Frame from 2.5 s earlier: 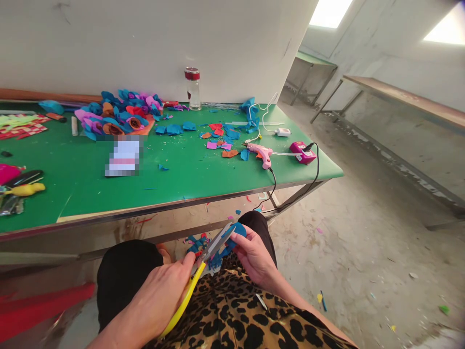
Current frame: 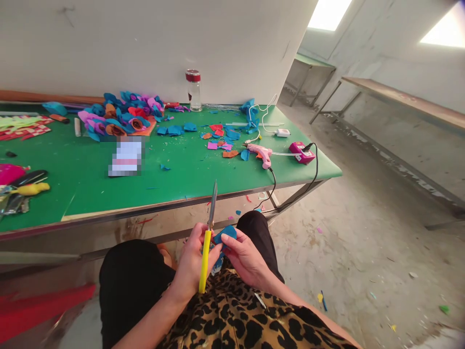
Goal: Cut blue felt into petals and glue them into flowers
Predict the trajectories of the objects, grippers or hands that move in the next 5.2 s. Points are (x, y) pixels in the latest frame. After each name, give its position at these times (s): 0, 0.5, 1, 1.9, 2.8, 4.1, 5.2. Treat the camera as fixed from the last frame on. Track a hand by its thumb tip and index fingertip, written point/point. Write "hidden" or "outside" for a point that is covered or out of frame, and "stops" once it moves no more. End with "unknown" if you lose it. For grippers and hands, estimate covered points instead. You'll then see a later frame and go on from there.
scissors with yellow and red handles: (208, 236) (215, 253) (199, 225) (196, 257) (201, 265) hidden hidden
blue felt square: (227, 235) (226, 252) (223, 222) (238, 221) (235, 232) (230, 258) (230, 259)
left hand: (219, 243)/(211, 236) (213, 259)/(210, 255) (220, 231)/(209, 226) (182, 269)/(188, 261) (189, 278)/(194, 271) unknown
right hand: (224, 237)/(224, 237) (215, 262)/(208, 260) (225, 223)/(227, 227) (239, 222)/(239, 222) (235, 236)/(233, 232) (229, 263)/(227, 260) (228, 266)/(225, 262)

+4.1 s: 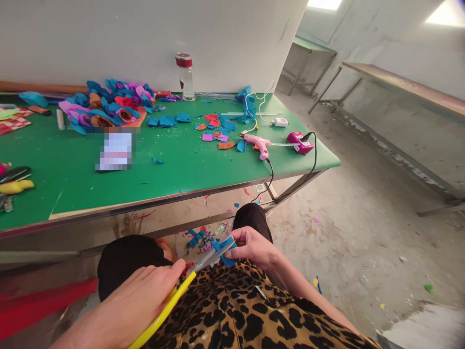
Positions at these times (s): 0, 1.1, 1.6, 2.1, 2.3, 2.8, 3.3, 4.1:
scissors with yellow and red handles: hidden hidden (190, 275) (191, 275) (191, 275) (190, 276) (187, 276) (170, 233)
blue felt square: (227, 252) (226, 253) (226, 254) (228, 254) (228, 254) (228, 254) (229, 249) (212, 229)
right hand: (225, 257)/(223, 253) (224, 260)/(222, 256) (225, 260)/(221, 256) (226, 261)/(224, 257) (226, 260)/(224, 256) (226, 261)/(222, 256) (228, 251)/(228, 251) (209, 229)/(209, 228)

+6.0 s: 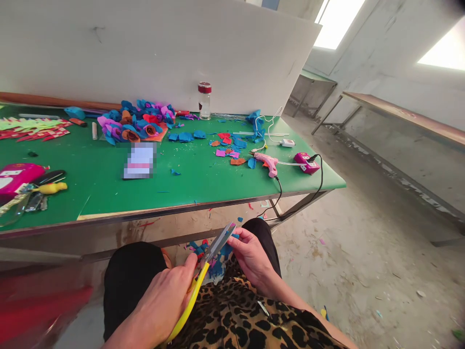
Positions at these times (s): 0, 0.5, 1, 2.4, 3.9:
scissors with yellow and red handles: (204, 266) (205, 266) (205, 267) (197, 209) (185, 187)
blue felt square: (230, 243) (230, 244) (231, 244) (214, 224) (205, 136)
left hand: (194, 281)/(198, 273) (195, 281)/(198, 276) (196, 283)/(200, 279) (210, 219)/(201, 215) (191, 195)/(193, 185)
right hand: (228, 239)/(231, 236) (229, 239)/(231, 236) (228, 239)/(231, 237) (234, 209)/(225, 215) (207, 131)/(207, 134)

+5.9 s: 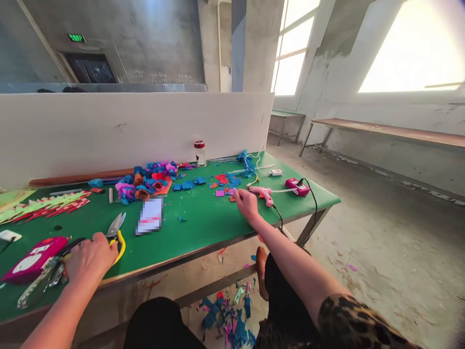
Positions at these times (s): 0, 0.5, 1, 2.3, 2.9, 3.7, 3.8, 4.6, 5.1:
scissors with yellow and red handles: (109, 244) (117, 234) (124, 224) stops
red felt petal: (220, 177) (220, 177) (218, 169) (203, 172) stops
red felt petal: (224, 181) (224, 181) (224, 181) (199, 175) stops
small brown felt petal: (214, 185) (214, 185) (214, 185) (214, 185) (217, 175) (196, 179) stops
small blue felt petal: hidden (219, 185) (219, 185) (219, 185) (219, 185) (219, 186) (219, 186) (184, 176) (184, 176)
left hand: (117, 240)/(104, 246) (204, 166)/(201, 163) (215, 170)/(214, 171) (198, 175)/(201, 176) (213, 178)/(213, 178) (219, 184)/(222, 184) (220, 184)/(222, 185) (187, 176)/(189, 177) (218, 193)/(220, 195)
right hand: (233, 192)/(233, 203) (201, 202)/(200, 216) (215, 197)/(209, 212) stops

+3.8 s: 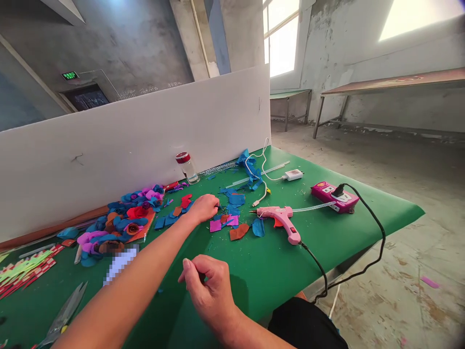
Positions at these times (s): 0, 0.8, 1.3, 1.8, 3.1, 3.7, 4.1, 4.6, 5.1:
purple felt square: (215, 225) (215, 225) (218, 223) (225, 212) (181, 215) (181, 215) (181, 215) (197, 196) (190, 202)
small blue felt petal: (217, 207) (170, 203) (170, 203) (170, 203) (170, 203) hidden hidden hidden hidden
blue felt petal: (160, 222) (160, 222) (160, 222) (160, 222) (160, 222) (171, 221) (173, 219) (176, 217) (178, 215)
blue felt petal: (170, 219) (170, 219) (170, 219) (170, 219) (170, 219) (181, 217) (189, 206) (187, 207) (184, 208)
left hand: (216, 209)/(219, 209) (166, 210)/(171, 209) (213, 228)/(217, 229) (221, 211)/(221, 214) (141, 237)/(151, 234) (175, 218)/(175, 211) (186, 206)/(187, 199) (208, 205)/(208, 200) (217, 214)/(216, 205)
right hand: (187, 262)/(181, 289) (187, 264)/(182, 293) (187, 264)/(182, 290) (188, 262)/(183, 290) (211, 240)/(206, 256) (227, 227)/(221, 242) (198, 251)/(193, 276) (200, 251)/(193, 276) (221, 232)/(212, 252)

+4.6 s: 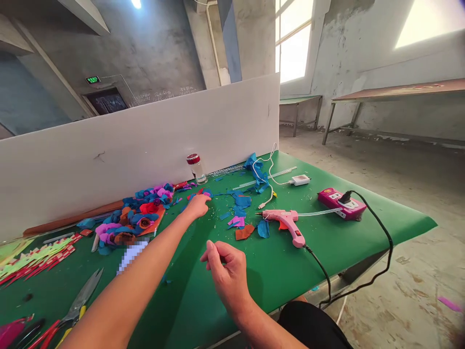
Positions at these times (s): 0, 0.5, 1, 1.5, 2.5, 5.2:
left hand: (215, 204)/(215, 200) (223, 213)/(223, 205) (193, 270)/(220, 253) (228, 247)/(226, 223) (190, 236)/(185, 222) outside
right hand: (210, 243)/(202, 266) (230, 227)/(220, 245) (261, 219)/(248, 235) (271, 216)/(256, 231) (232, 237)/(226, 253) unknown

